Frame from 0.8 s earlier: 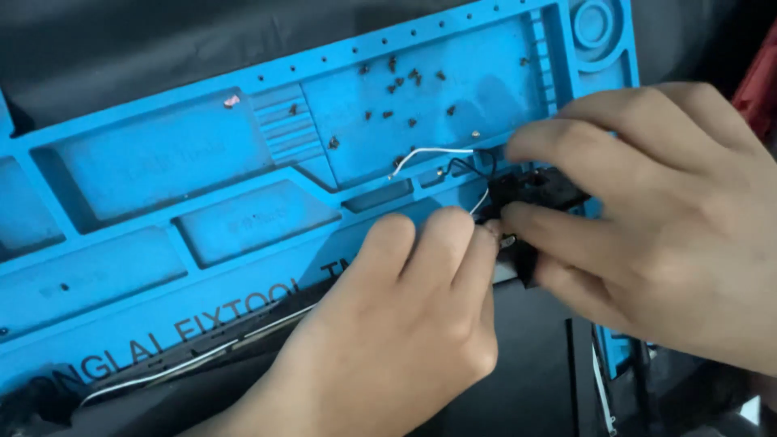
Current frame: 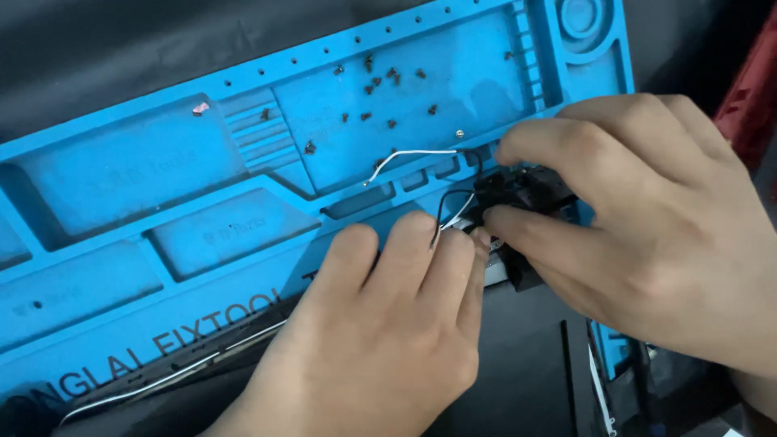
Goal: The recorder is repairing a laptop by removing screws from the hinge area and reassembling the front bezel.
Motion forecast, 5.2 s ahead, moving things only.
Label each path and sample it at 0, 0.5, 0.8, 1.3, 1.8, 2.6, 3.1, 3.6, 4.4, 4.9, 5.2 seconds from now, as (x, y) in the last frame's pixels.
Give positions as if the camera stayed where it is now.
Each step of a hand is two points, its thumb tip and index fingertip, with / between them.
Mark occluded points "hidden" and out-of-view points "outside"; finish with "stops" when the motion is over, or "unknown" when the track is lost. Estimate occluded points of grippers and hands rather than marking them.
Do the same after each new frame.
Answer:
thin black antenna wire: (447, 194) (428, 199) (447, 176) (447, 176) (431, 187) (433, 170) (437, 164) (447, 181) (436, 208) (452, 213) (456, 191)
thin white antenna wire: (461, 211) (452, 214) (458, 208) (470, 212) (464, 211) (460, 206) (469, 202) (480, 206) (466, 217) (468, 217) (472, 209)
left hand: (459, 301)/(443, 261) (452, 305)/(449, 256) (442, 305)/(467, 234) (449, 309)/(478, 235) (453, 302)/(465, 239) (410, 256)/(410, 240) (419, 244)/(418, 232) (427, 262)/(426, 249) (440, 262)/(442, 236) (448, 267)/(450, 238) (448, 269)/(452, 230)
right hand: (523, 236)/(506, 219) (520, 248)/(496, 205) (590, 234)/(530, 214) (581, 207)/(530, 175) (558, 226)/(507, 183) (549, 206)/(537, 180) (549, 190)/(539, 169) (515, 236)/(486, 226) (516, 224)/(495, 213) (507, 221)/(489, 204) (516, 221)/(500, 209)

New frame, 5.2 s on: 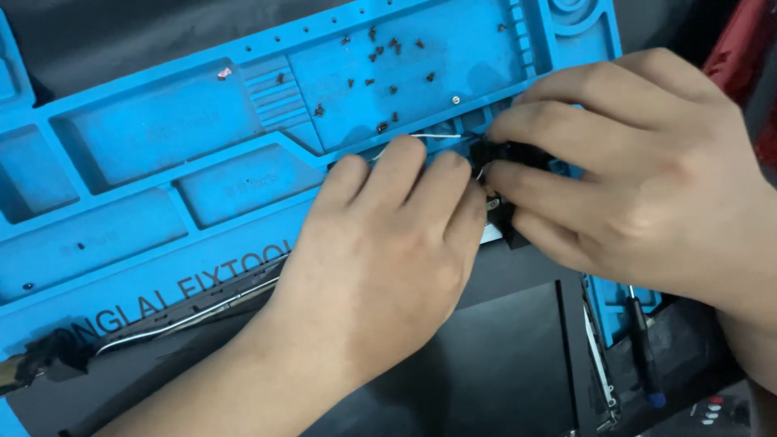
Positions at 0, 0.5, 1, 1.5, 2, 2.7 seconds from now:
thin black antenna wire: (464, 155) (442, 145) (436, 140) (432, 139) stops
left hand: (456, 233)/(459, 196) (451, 248)/(467, 194) (446, 251)/(463, 195) (442, 253)/(472, 189) (437, 256)/(468, 185) (437, 249)/(459, 182)
right hand: (522, 188)/(506, 175) (521, 194)/(502, 183) (521, 187)/(492, 171) (522, 189)/(504, 180) (525, 187)/(488, 170) (524, 194)/(499, 178)

